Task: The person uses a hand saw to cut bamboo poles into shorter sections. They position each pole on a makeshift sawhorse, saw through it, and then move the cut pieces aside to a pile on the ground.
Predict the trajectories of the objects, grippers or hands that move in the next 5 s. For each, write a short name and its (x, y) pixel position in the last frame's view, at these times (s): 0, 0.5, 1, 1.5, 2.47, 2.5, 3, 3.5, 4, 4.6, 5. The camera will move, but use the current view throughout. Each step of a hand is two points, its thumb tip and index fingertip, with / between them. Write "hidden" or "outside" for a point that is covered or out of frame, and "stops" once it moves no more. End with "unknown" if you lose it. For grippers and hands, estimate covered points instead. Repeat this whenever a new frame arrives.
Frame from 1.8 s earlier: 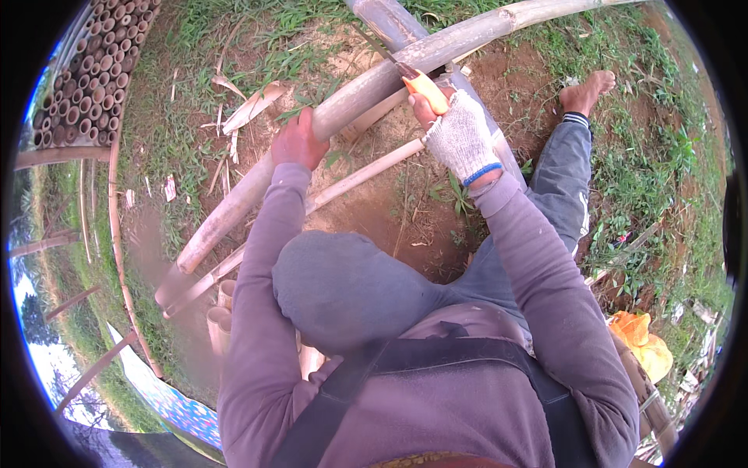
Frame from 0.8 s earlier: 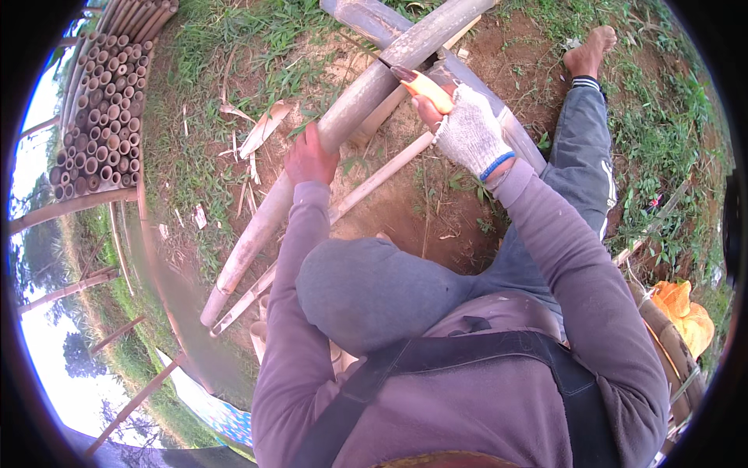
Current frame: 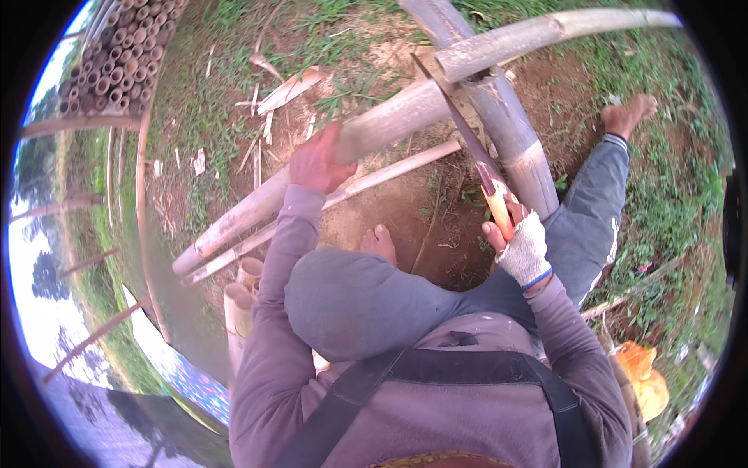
hand saw with orange handle: (476, 150) (473, 205) (473, 205) (473, 205) (473, 205) (473, 205) (477, 213) (464, 188) (465, 167) (664, 215) (630, 229)
short bamboo section: (292, 178) (307, 198) (272, 190) (273, 371) (340, 382) (340, 382) (336, 383) (316, 376) (324, 379) hidden hidden
long bamboo pole: (555, 28) (555, 28) (555, 28) (555, 28) (555, 28) (555, 28) (555, 28) (555, 28) (555, 28) (622, 43) (608, 35)
left hand: (354, 162)/(342, 125) (273, 238)/(271, 228) (225, 244)/(236, 229) (253, 410)/(253, 398) (322, 399)/(337, 421) (322, 399)/(336, 421) (316, 394)/(312, 401) (295, 395)/(297, 405) (201, 309)/(178, 309) (455, 82)/(436, 41) (422, 101)/(410, 53)
right hand: (487, 222)/(503, 198) (471, 179)/(465, 146) (499, 69)/(459, 62) (335, 110)/(346, 101) (492, 157)/(497, 155) (491, 158)/(496, 155) (485, 164)/(492, 162) (479, 181)/(486, 176) (465, 235)/(468, 219) (610, 269)/(620, 259) (609, 241)/(612, 245)

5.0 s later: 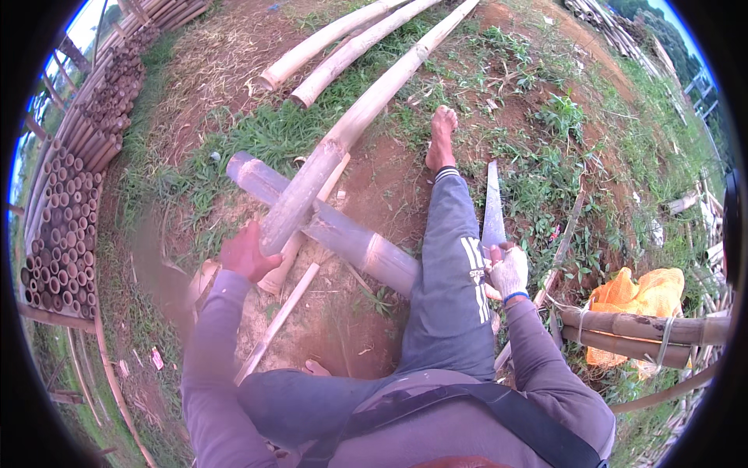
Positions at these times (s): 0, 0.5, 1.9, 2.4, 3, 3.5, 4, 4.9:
hand saw with orange handle: (493, 228) (476, 242) stops
long bamboo pole: (356, 119) (239, 276) (252, 274) (252, 274) (252, 274) (252, 274) (252, 274) (301, 212)
thin split bamboo strip: (271, 331) (271, 331) (241, 388) (238, 378) (233, 336) (227, 336) (226, 336) (229, 300)
left hand: (277, 261)/(254, 230) (183, 457)/(160, 437) (269, 358)/(258, 345) (260, 350)/(256, 343) (255, 310)/(250, 304) (253, 303)/(244, 296) (257, 305)/(240, 296) (291, 260)/(269, 228)
right hand: (492, 249)/(500, 248) (293, 201)/(293, 208) (332, 297)/(322, 282) (316, 274)/(303, 262) (313, 225)/(303, 208) (301, 217)/(290, 203) (303, 217)/(292, 203) (437, 203)/(443, 191)

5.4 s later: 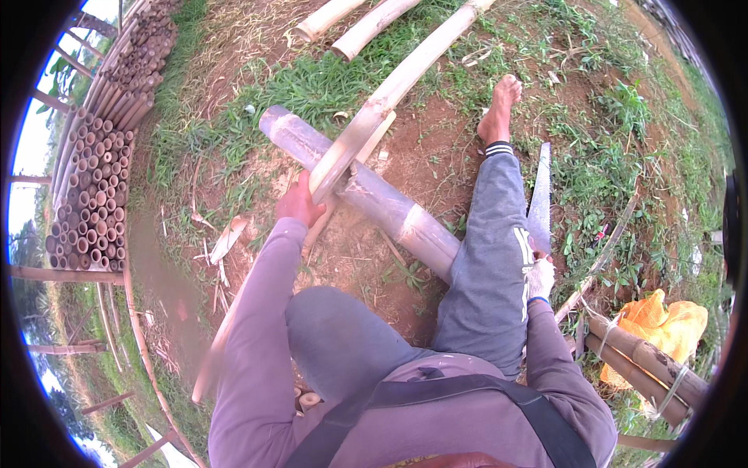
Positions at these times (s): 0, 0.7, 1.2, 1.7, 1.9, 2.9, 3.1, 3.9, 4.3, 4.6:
hand saw with orange handle: (539, 222) (554, 219) (402, 156) (382, 164) (372, 154) (360, 148) (357, 147) (344, 163) (322, 193) (316, 190)
long bamboo pole: (341, 158) (339, 164) (341, 167) (336, 173) (338, 171) (334, 176) (326, 181) (312, 203) (303, 220) (307, 213)
thin split bamboo strip: (251, 281) (254, 275) (260, 263) (259, 262) (259, 260) (252, 268) (244, 261) (208, 301) stops
left hand: (323, 206)/(305, 172) (325, 204)/(309, 172) (328, 204)/(312, 173) (328, 203)/(312, 176) (330, 202)/(314, 173) (335, 198)/(315, 174) (310, 184)/(292, 177) (302, 245)/(288, 219) (295, 264)/(277, 235) (306, 244)/(285, 224)
right hand: (527, 262)/(533, 257) (538, 270)/(543, 270) (450, 204)/(458, 182) (429, 205)/(432, 181) (416, 190)/(416, 169) (401, 181)/(403, 159) (399, 182)/(400, 159) (387, 198)/(390, 174) (364, 223)/(368, 194) (360, 221)/(362, 192)

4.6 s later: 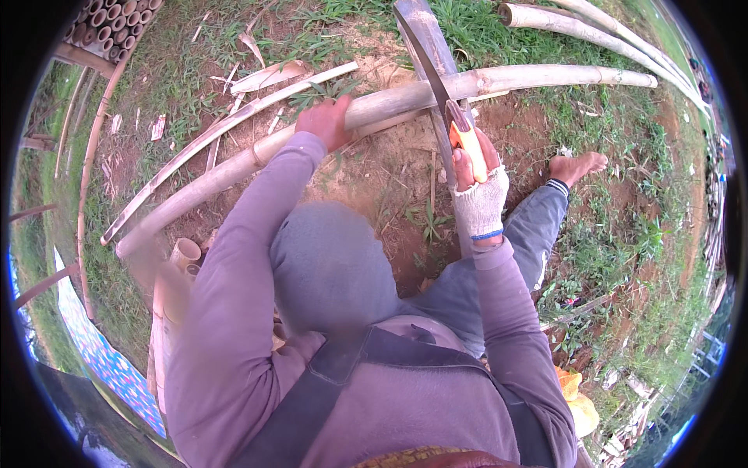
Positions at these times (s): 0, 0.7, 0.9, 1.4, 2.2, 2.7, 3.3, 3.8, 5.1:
hand saw with orange handle: (445, 99) (457, 132) (473, 188) (437, 106) (467, 168) (475, 175) (453, 143) (462, 163) (436, 92)
left hand: (352, 136)/(344, 104) (348, 138)/(346, 106) (347, 139)/(343, 107) (344, 139)/(338, 108) (355, 136)/(351, 104) (353, 138)/(352, 106) (354, 136)/(353, 103) (353, 137)/(353, 103) (358, 132)/(361, 97)
right hand: (461, 155)/(477, 133) (476, 191)/(491, 169) (489, 252)/(502, 224) (449, 160)/(466, 137) (490, 240)/(501, 214) (496, 237)/(506, 214) (481, 208)/(491, 186) (476, 222)/(490, 199) (454, 138)/(468, 120)

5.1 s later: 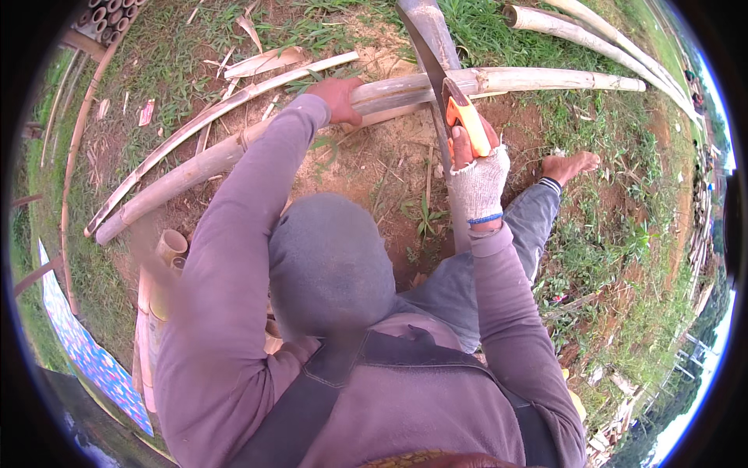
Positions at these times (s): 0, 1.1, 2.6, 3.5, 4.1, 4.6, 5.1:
hand saw with orange handle: (441, 82) (458, 167) (440, 86) (443, 82) (444, 105) (445, 96) (447, 96)
right hand: (457, 129)/(471, 112) (471, 233)/(475, 233) (454, 129)/(460, 128) (453, 119)/(461, 105) (460, 157)/(474, 135) (460, 146)/(468, 132) (460, 137)/(472, 119)

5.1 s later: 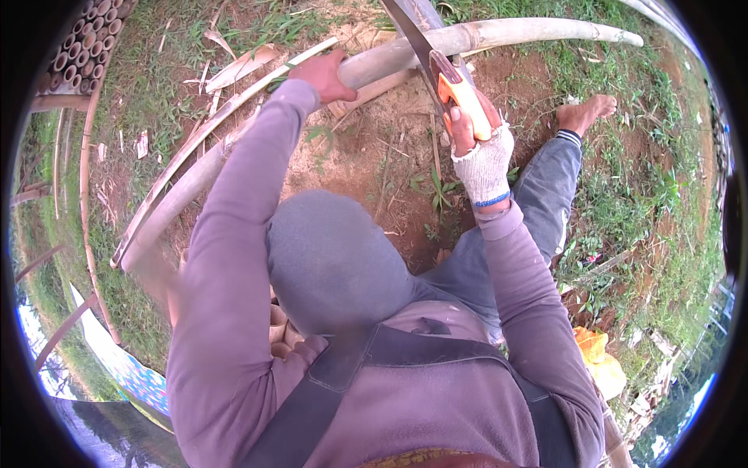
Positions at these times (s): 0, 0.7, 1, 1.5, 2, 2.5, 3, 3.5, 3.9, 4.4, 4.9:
hand saw with orange handle: (430, 61) (436, 77) (438, 78) (439, 76) (444, 92) (420, 42) (429, 59) (432, 66) (470, 153) (469, 151) (465, 142)
left hand: (352, 95)/(339, 62) (349, 94)/(338, 70) (356, 94)/(346, 71) (356, 100)/(348, 72) (357, 98)/(348, 70) (359, 98)/(349, 69) (361, 95)/(352, 71) (361, 96)/(352, 72) (353, 97)/(344, 71) stops
right hand: (454, 104)/(465, 81) (468, 135)/(477, 113) (463, 135)/(472, 114) (463, 129)/(472, 109) (472, 149)/(480, 127) (438, 68)/(447, 54) (453, 107)/(464, 83) (455, 115)/(466, 93) (493, 232)/(501, 205) (489, 219)/(499, 192) (488, 217)/(499, 190)

